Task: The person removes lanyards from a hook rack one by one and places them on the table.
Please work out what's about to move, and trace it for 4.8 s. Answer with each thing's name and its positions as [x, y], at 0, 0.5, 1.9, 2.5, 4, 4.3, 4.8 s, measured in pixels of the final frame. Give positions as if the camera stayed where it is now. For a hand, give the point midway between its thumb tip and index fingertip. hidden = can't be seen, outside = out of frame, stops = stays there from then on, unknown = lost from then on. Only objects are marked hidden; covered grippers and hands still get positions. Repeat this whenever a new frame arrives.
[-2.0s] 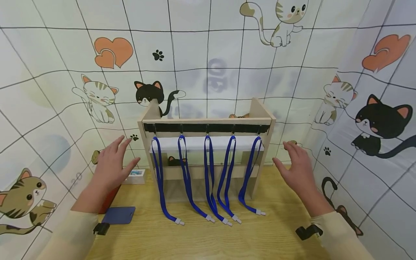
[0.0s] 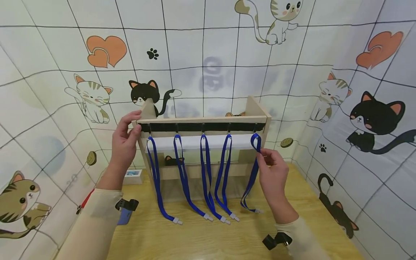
blue lanyard: [254, 172] [278, 164] [282, 143] [279, 161] [268, 173] [269, 172] [274, 172]
right hand: [261, 153] [286, 134] [296, 122] [290, 142] [274, 170] [275, 169] [279, 163]

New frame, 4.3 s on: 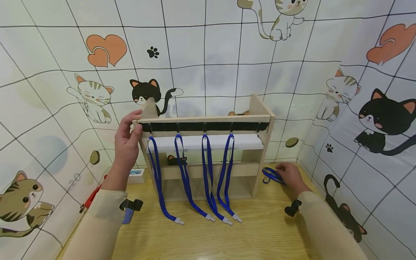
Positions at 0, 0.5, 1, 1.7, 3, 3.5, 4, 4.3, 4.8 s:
blue lanyard: [225, 176] [225, 176] [225, 176] [223, 176] [238, 177] [260, 174] [288, 163] [298, 161] [305, 156]
right hand: [279, 169] [284, 163] [261, 160] [229, 155] [245, 154] [271, 144] [297, 134] [309, 131] [315, 128]

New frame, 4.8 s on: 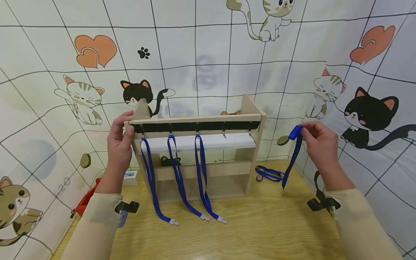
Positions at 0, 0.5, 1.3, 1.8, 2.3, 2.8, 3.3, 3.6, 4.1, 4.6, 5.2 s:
blue lanyard: [295, 154] [287, 163] [289, 184] [285, 193] [280, 196] [278, 196] [277, 195] [277, 196] [274, 199] stops
right hand: [304, 126] [296, 137] [292, 159] [285, 171] [277, 181] [276, 185] [276, 186] [275, 185] [275, 172] [264, 165] [220, 163]

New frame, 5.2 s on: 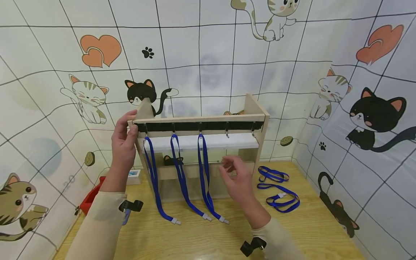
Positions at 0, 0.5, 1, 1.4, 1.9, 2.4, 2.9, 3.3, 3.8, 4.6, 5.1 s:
blue lanyard: [204, 178] [204, 178] [200, 176] [201, 177] [209, 182] [219, 181] [243, 173] [264, 173] [277, 180] [260, 191] [261, 202]
right hand: [223, 163] [206, 161] [198, 163] [200, 164] [208, 159] [223, 155] [250, 146] [273, 143] [285, 151] [271, 164] [274, 180]

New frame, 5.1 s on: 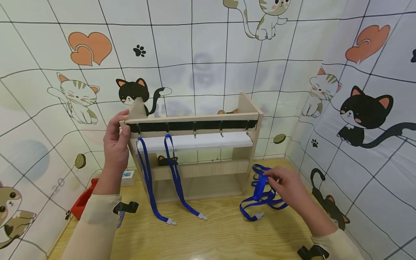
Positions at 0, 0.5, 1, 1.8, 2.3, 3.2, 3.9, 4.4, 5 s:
blue lanyard: [255, 200] [258, 211] [254, 214] stops
blue lanyard: [177, 180] [177, 180] [177, 180] [177, 180] [177, 180] [177, 180] [171, 171] [171, 174] [171, 175]
right hand: [268, 178] [264, 193] [261, 202] [260, 205] [255, 198] [185, 167] [169, 165] [169, 170] [170, 171]

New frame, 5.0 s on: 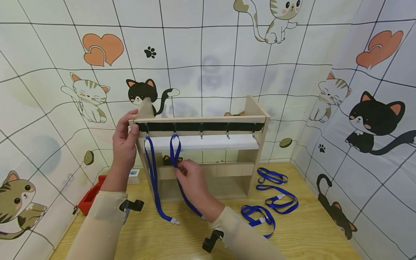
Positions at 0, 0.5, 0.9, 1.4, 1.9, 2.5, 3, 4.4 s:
blue lanyard: [177, 175] [187, 173] [192, 168] [213, 179] [231, 177] [224, 189] [222, 199] [218, 210]
right hand: [177, 171] [188, 166] [195, 155] [213, 154] [231, 160] [224, 171] [229, 188] [226, 212]

